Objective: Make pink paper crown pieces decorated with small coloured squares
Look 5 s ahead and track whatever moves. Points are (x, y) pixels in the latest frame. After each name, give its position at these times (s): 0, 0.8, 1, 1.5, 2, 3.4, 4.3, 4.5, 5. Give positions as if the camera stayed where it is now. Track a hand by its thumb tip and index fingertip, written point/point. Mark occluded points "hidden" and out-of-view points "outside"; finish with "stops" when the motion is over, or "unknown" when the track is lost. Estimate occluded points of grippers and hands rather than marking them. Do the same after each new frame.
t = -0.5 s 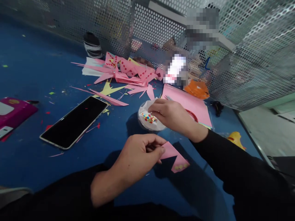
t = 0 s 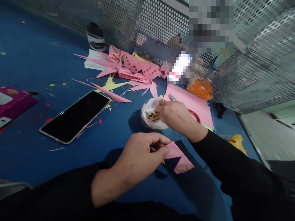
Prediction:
pink paper crown piece: (177, 155) (177, 155) (178, 155) (177, 153) (176, 151) (175, 144) (173, 149) (176, 148) (176, 149)
left hand: (166, 149)/(174, 150) (166, 150)/(175, 147) (166, 149)/(176, 148) (167, 148)/(175, 146) (167, 144)/(171, 141) (177, 147)/(176, 146) (176, 148)/(173, 150) (176, 146)/(174, 147) (178, 147)/(175, 149)
right hand: (160, 111)/(160, 115) (159, 111)/(157, 115) (158, 112)/(157, 115) (159, 112)/(157, 114) (168, 110)/(164, 113) (180, 142)/(177, 144) (179, 144)/(174, 146) (180, 144)/(178, 146) (177, 145)/(177, 149)

